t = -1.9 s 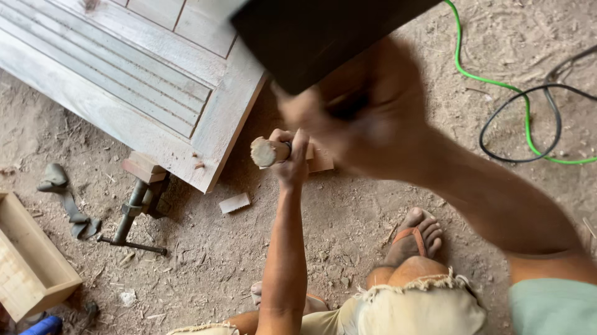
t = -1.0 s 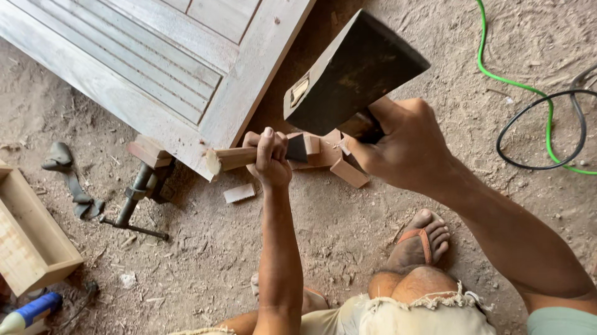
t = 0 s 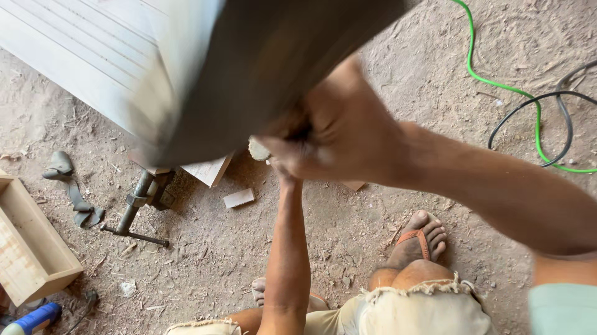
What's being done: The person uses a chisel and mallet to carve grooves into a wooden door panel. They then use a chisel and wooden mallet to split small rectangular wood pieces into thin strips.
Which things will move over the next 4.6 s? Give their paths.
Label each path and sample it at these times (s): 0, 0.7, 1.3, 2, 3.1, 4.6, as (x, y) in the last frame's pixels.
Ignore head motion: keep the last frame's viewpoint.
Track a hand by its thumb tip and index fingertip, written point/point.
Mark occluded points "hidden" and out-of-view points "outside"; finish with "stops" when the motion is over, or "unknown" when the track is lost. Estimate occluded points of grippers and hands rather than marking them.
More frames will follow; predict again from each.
hatchet with dark steel head and wooden handle: (266, 79) (276, 152) (351, 96) (326, 103) (233, 146) (320, 106)
wide chisel with wooden handle: (263, 150) (276, 166) (247, 161) (256, 160) (268, 151) (258, 163)
left hand: (302, 137)/(301, 139) (311, 146)/(310, 145) (258, 140)/(258, 161) (273, 139)/(274, 156) (281, 131)/(283, 130) (269, 140)/(274, 157)
right hand: (251, 126)/(259, 133) (306, 141)/(316, 136) (347, 139)/(355, 133) (327, 145)/(329, 136) (272, 127)/(279, 121) (320, 151)/(320, 141)

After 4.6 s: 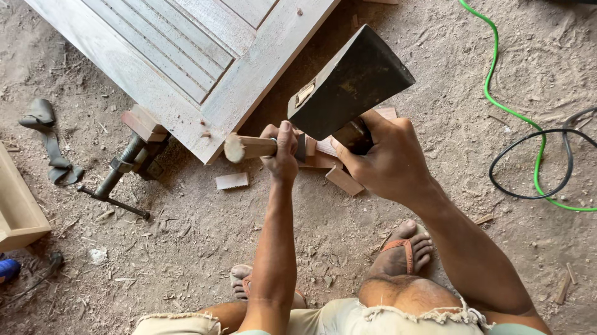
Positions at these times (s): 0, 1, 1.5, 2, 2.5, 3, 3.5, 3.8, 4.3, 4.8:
hatchet with dark steel head and wooden handle: (350, 98) (230, 70) (316, 98) (361, 92) (353, 77) (254, 126) (272, 143) (325, 110) (387, 88) (366, 68)
wide chisel with wooden handle: (268, 147) (268, 136) (260, 140) (253, 146) (271, 146) (284, 137) (291, 152) (274, 133) (249, 152) (261, 146)
left hand: (284, 125)/(285, 144) (298, 128)/(300, 125) (276, 124)/(276, 126) (267, 126)/(266, 144) (291, 129)/(290, 146) (292, 125)/(287, 118) (308, 132)/(308, 129) (295, 123)/(294, 127) (264, 130)/(260, 150) (284, 127)/(278, 147)
right hand: (341, 143)/(343, 133) (269, 112)/(287, 114) (342, 124)/(341, 119) (352, 146)/(359, 145) (323, 125)/(333, 129) (281, 130)/(298, 116) (312, 137)/(315, 125) (339, 138)/(346, 137) (354, 132)/(363, 139) (326, 118)/(343, 124)

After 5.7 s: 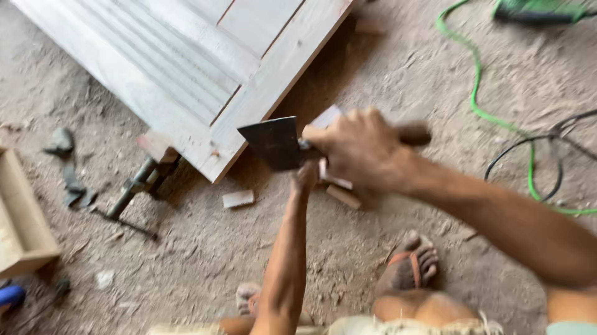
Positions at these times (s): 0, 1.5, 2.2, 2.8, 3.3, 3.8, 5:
hatchet with dark steel head and wooden handle: (291, 146) (264, 60) (266, 116) (295, 145) (389, 80) (370, 85) (297, 118)
wide chisel with wooden handle: hidden (276, 146) (282, 144) (308, 159) (263, 147) (281, 146) (301, 141)
left hand: (315, 141)/(309, 134) (303, 137)/(296, 142) (308, 133)/(300, 139) (325, 145)/(320, 137) (281, 130)/(274, 150) (304, 132)/(297, 151) (319, 135)/(319, 128)
right hand: (324, 137)/(326, 137) (275, 106)/(300, 131) (295, 122)/(307, 120) (334, 132)/(336, 126) (363, 130)/(370, 135) (345, 130)/(355, 133) (319, 113)/(337, 110)

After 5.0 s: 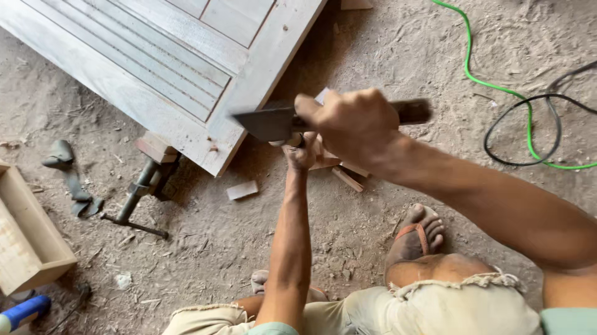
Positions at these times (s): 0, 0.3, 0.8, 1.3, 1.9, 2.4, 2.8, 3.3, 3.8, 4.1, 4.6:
hatchet with dark steel head and wooden handle: (285, 121) (294, 126) (295, 124) (347, 80) (332, 79) (339, 67) (334, 69) (309, 50) (252, 126) outside outside
wide chisel with wooden handle: (293, 140) (299, 145) (279, 146) (255, 146) (274, 151) (263, 147) (265, 141) (270, 144) (279, 148) (275, 146) (286, 134)
left hand: (310, 133)/(310, 126) (316, 137)/(310, 128) (319, 125)/(312, 116) (246, 128)/(260, 146) (282, 131)/(288, 146) (269, 124)/(273, 138) (274, 122)/(278, 136) (289, 128)/(286, 126) (290, 132)/(293, 132) (294, 129)/(298, 140) (305, 123)/(305, 134)
right hand: (306, 113)/(324, 108) (296, 137)/(320, 115) (309, 133)/(321, 115) (344, 125)/(347, 121) (327, 122)/(326, 113) (325, 113)/(332, 105) (320, 115)/(323, 104) (309, 95)/(314, 84) (282, 128)/(293, 115) (231, 28)/(263, 51) (257, 75)/(276, 76)

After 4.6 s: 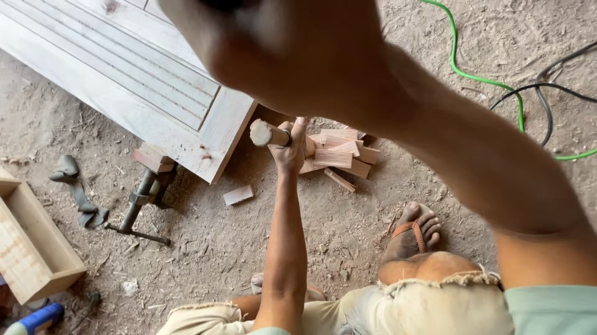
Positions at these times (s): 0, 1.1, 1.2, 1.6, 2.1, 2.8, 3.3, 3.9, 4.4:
hatchet with dark steel head and wooden handle: (229, 4) (317, 83) (316, 85) (313, 70) (295, 30) (305, 111) (362, 76) (346, 82) (284, 26)
wide chisel with wooden handle: (282, 138) (256, 147) (259, 148) (268, 146) (273, 148) (279, 151) (257, 156) (260, 154) (269, 154)
left hand: (300, 126)/(301, 137) (270, 127)/(269, 148) (271, 127)/(271, 149) (285, 126)/(282, 146) (290, 129)/(287, 149) (294, 138)/(289, 152) (266, 134)/(266, 154) (272, 132)/(271, 151) (286, 134)/(285, 152)
right hand: (236, 88)/(257, 87) (323, 120)/(323, 113) (322, 120)/(324, 117) (314, 104)/(317, 100) (296, 68)/(306, 56) (316, 140)/(318, 128) (344, 127)/(354, 128) (328, 130)/(335, 128) (272, 84)/(291, 89)

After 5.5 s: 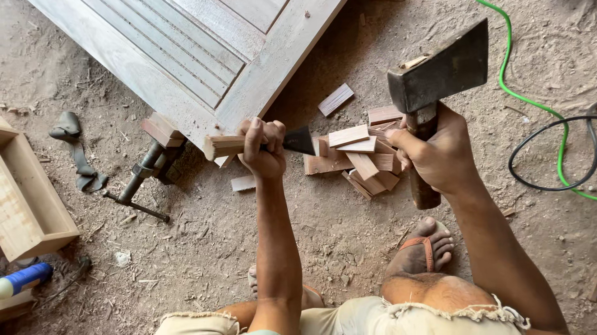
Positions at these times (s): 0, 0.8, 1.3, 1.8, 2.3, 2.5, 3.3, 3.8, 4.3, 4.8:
hatchet with dark steel head and wooden handle: (427, 95) (402, 102) (391, 100) (381, 83) (282, 162) (244, 131) (274, 151) (429, 135) (460, 168) hidden
wide chisel with wooden handle: (259, 143) (266, 150) (271, 152) (279, 142) (295, 150) (275, 137) (289, 161) (260, 149) (370, 122) (431, 140)
small reddish wood block: (322, 147) (322, 147) (322, 147) (322, 147) (322, 147) (322, 147) (322, 147) (322, 147) (322, 147) (287, 176)
left hand: (258, 125)/(258, 144) (271, 129)/(267, 148) (285, 132)/(279, 151) (296, 125)/(289, 143) (306, 122)/(300, 139) (304, 117)/(300, 134) (310, 137)/(309, 150) (273, 129)/(272, 141) (388, 124)/(381, 101) (310, 178)/(298, 157)
right hand: (392, 136)/(401, 137) (374, 143)/(382, 140) (366, 148)/(373, 144) (352, 140)/(360, 134) (268, 123)/(293, 129) (281, 125)/(290, 118) (288, 136)/(305, 130) (426, 163)/(435, 162) (371, 175)/(371, 145) (409, 150)/(416, 150)

